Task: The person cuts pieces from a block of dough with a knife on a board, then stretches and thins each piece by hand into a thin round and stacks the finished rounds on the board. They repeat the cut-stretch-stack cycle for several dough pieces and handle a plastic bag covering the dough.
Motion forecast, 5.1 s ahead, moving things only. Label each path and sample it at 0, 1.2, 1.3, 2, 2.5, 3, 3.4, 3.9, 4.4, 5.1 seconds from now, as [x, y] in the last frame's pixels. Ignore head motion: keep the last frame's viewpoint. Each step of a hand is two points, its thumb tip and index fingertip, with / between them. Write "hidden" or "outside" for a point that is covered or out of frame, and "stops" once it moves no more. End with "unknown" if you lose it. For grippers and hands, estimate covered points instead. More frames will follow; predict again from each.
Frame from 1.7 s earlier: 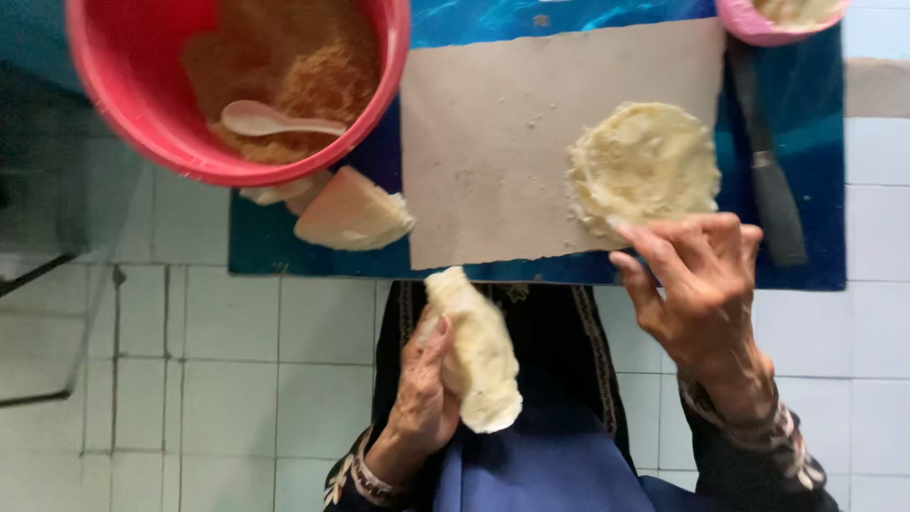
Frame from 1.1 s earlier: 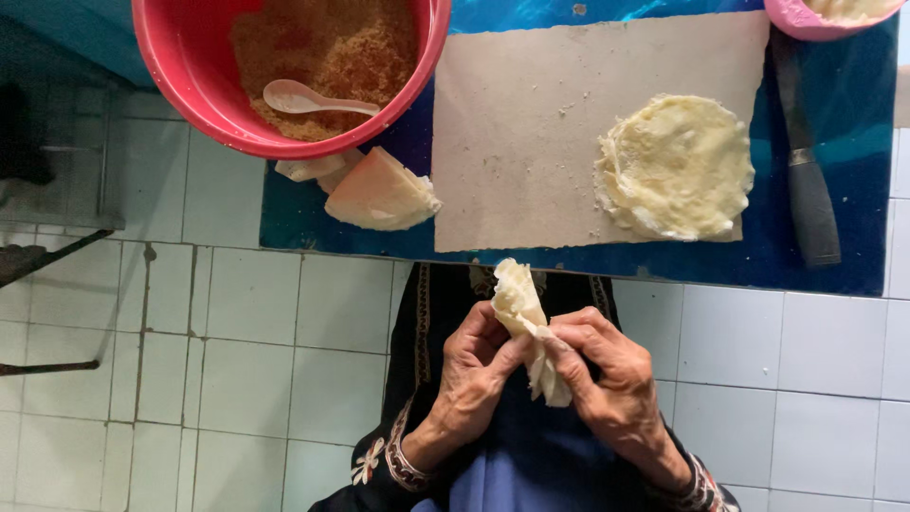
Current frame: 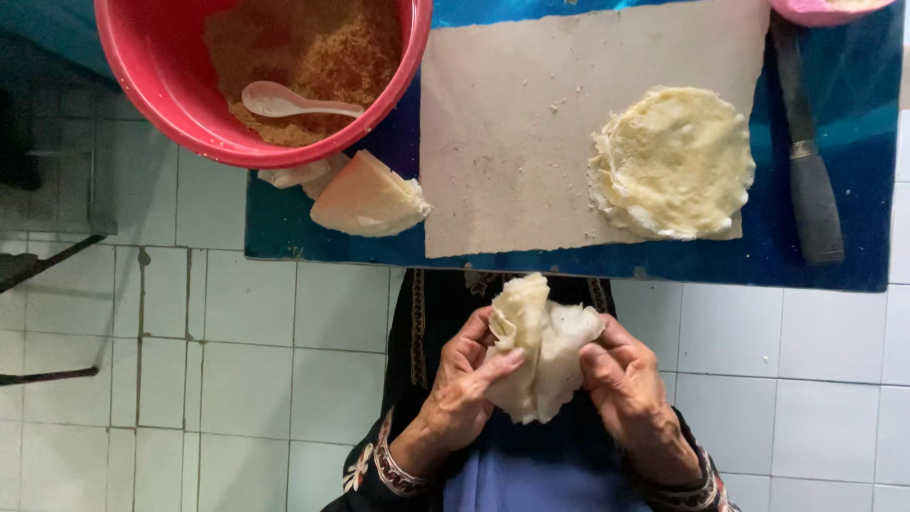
thin pale dough round: [518, 338] [459, 358] [462, 358] [511, 316] [521, 330] [528, 336] [513, 326] [525, 334] stops
thin pale dough round: [567, 348] [669, 155] stops
left hand: [518, 350]/[521, 305] [447, 354]/[453, 318] [451, 354]/[458, 318] [494, 335]/[511, 308] [521, 358]/[515, 319] [512, 353]/[506, 309] [503, 349]/[472, 311] [530, 387]/[517, 346] [537, 375]/[532, 362] [539, 368]/[534, 359]
right hand: [582, 349]/[564, 328] [670, 205]/[657, 192] [678, 210]/[666, 198] [519, 370]/[529, 335] [545, 362]/[536, 362] [569, 331]/[541, 332] [545, 380]/[537, 359] [555, 373]/[540, 368] [552, 381]/[539, 379] [557, 374]/[545, 370]

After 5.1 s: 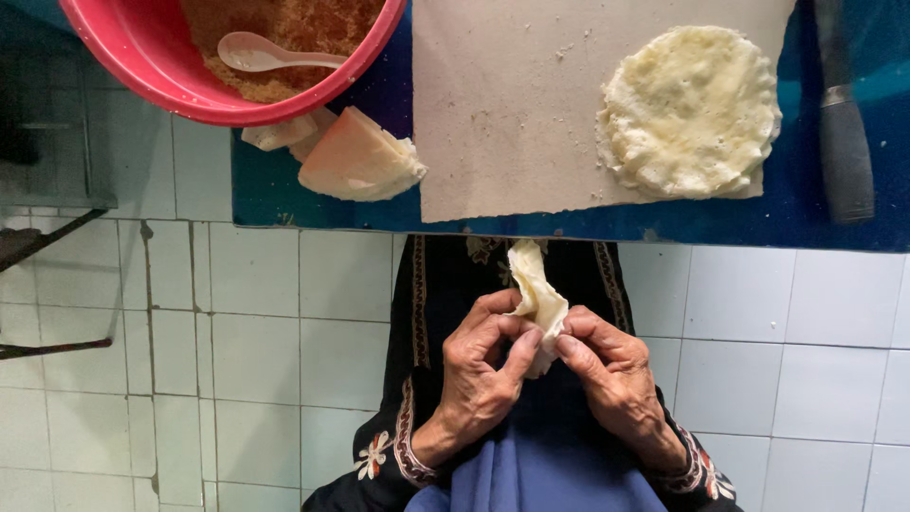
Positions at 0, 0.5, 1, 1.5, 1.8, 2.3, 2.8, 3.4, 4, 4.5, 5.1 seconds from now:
thin pale dough round: [536, 302] [539, 315] [539, 322] [530, 325] [534, 318] [505, 301] [483, 131] [480, 102] stops
thin pale dough round: hidden hidden hidden hidden hidden [599, 301] [726, 284] [562, 274] [550, 320] [540, 308] [550, 322]
left hand: [544, 338]/[538, 329] [536, 334]/[527, 315] [537, 343]/[537, 318] [515, 325]/[524, 296] [517, 313]/[525, 305] [471, 291]/[473, 292] [426, 118]/[447, 101] [501, 258]/[542, 242] [529, 298]/[558, 273] [536, 308]/[533, 290] [548, 319]/[537, 281]
right hand: [562, 343]/[550, 340] [577, 339]/[558, 332] [558, 344]/[563, 314] [574, 329]/[562, 308] [586, 314]/[571, 297] [632, 303]/[616, 274] [756, 296]/[755, 257] [567, 329]/[540, 305] [558, 318]/[568, 295] [552, 324]/[562, 299] [578, 310]/[568, 300]

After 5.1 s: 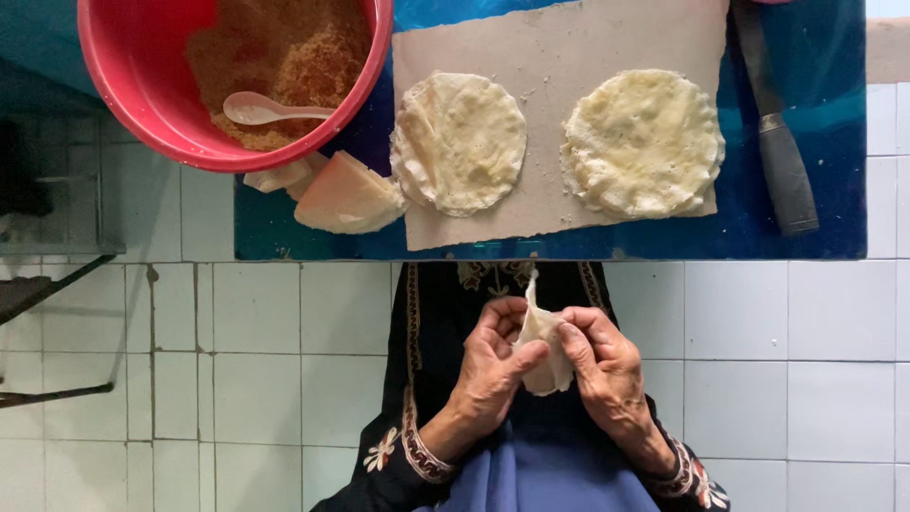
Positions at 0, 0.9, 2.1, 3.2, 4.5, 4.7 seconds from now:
thin pale dough round: [542, 346] [527, 317] [463, 332] [434, 341] [458, 333] [490, 337]
thin pale dough round: hidden hidden [555, 338] [648, 135] [639, 142] [646, 129]
left hand: [539, 343]/[527, 306] [505, 312]/[517, 298] [435, 306]/[449, 298] [417, 314]/[424, 304] [446, 318]/[462, 298] [468, 320]/[502, 304]
right hand: [569, 333]/[559, 324] [572, 313]/[544, 295] [593, 328]/[568, 320] [647, 187]/[638, 162] [677, 119]/[690, 91] [594, 237]/[618, 178]

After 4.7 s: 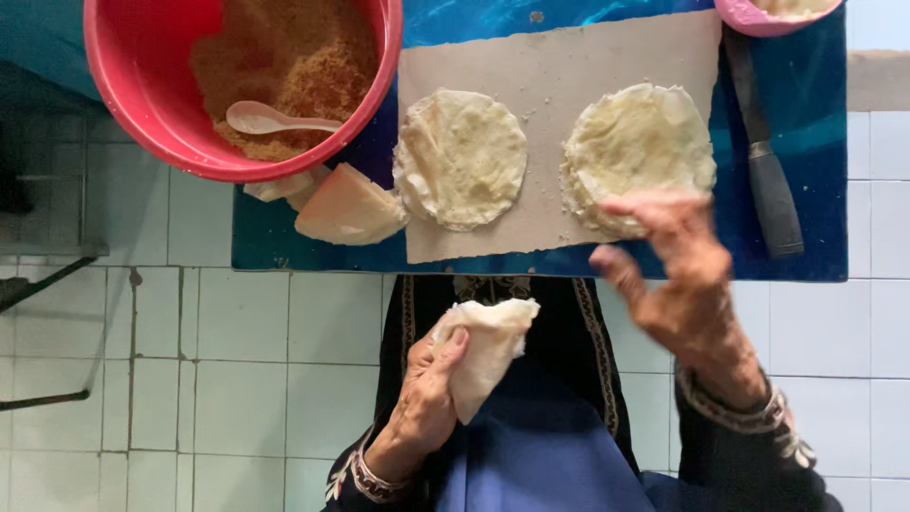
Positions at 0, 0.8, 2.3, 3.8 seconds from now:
thin pale dough round: [461, 159] [461, 159] [461, 159] [497, 243]
thin pale dough round: [485, 348] [566, 320] [611, 158] [642, 154]
left hand: [462, 330]/[495, 315] [547, 319]/[557, 275] [584, 196]/[612, 147] [491, 298]/[494, 283]
right hand: [587, 251]/[612, 195] [607, 327]/[597, 297] [635, 146]/[646, 106] [499, 310]/[508, 272]

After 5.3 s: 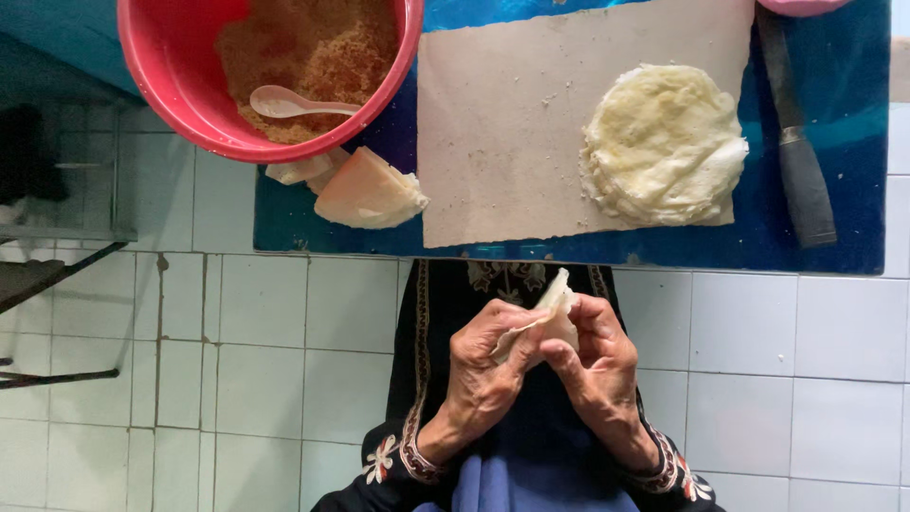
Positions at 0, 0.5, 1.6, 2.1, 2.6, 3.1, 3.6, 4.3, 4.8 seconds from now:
thin pale dough round: [545, 316] [531, 324] [428, 325] [438, 343] [443, 348] [568, 357] [621, 260] [639, 158] [632, 158]
thin pale dough round: hidden hidden [722, 292] [670, 116] [672, 138] [671, 133] [671, 133] hidden hidden
left hand: [540, 331]/[542, 316] [516, 309]/[514, 301] [406, 301]/[416, 294] [434, 315]/[439, 309] [446, 323]/[448, 317] [545, 355]/[556, 337] [587, 232]/[599, 214] [602, 146]/[607, 79] [612, 149]/[597, 102]
right hand: [559, 340]/[558, 311] [571, 320]/[557, 306] [749, 298]/[733, 264] [664, 162]/[660, 149] [654, 205]/[650, 180] [604, 385]/[549, 313] [683, 236]/[660, 229] [684, 121]/[715, 91] [648, 132]/[679, 95]

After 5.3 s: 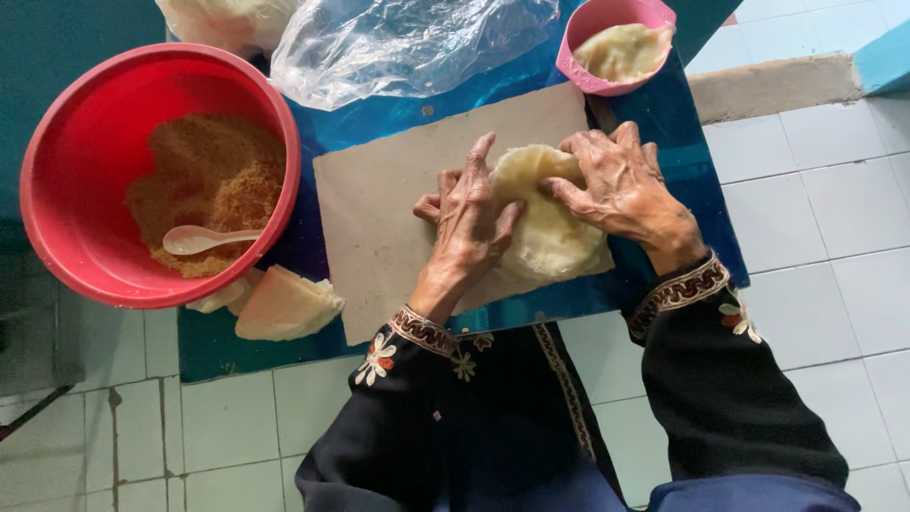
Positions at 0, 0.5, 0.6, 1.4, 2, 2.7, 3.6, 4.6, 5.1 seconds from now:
stack of thin dough rounds: [549, 215] [552, 210] [552, 207] [554, 201] [554, 201] [550, 190] [548, 186] [562, 211] [602, 194]
left hand: [521, 212]/[494, 141] [526, 208]/[506, 140] [527, 208]/[502, 142] [548, 285]/[523, 218] [556, 289]/[530, 208] [539, 285]/[519, 203] [510, 283]/[498, 245] [503, 242]/[543, 216] [534, 209]/[579, 167]
right hand: [549, 191]/[565, 157] [554, 188]/[572, 153] [558, 188]/[576, 158] outside [717, 159]/[722, 134] [547, 261]/[548, 229] [560, 235]/[556, 219] [551, 274]/[553, 215] [632, 194]/[609, 175]

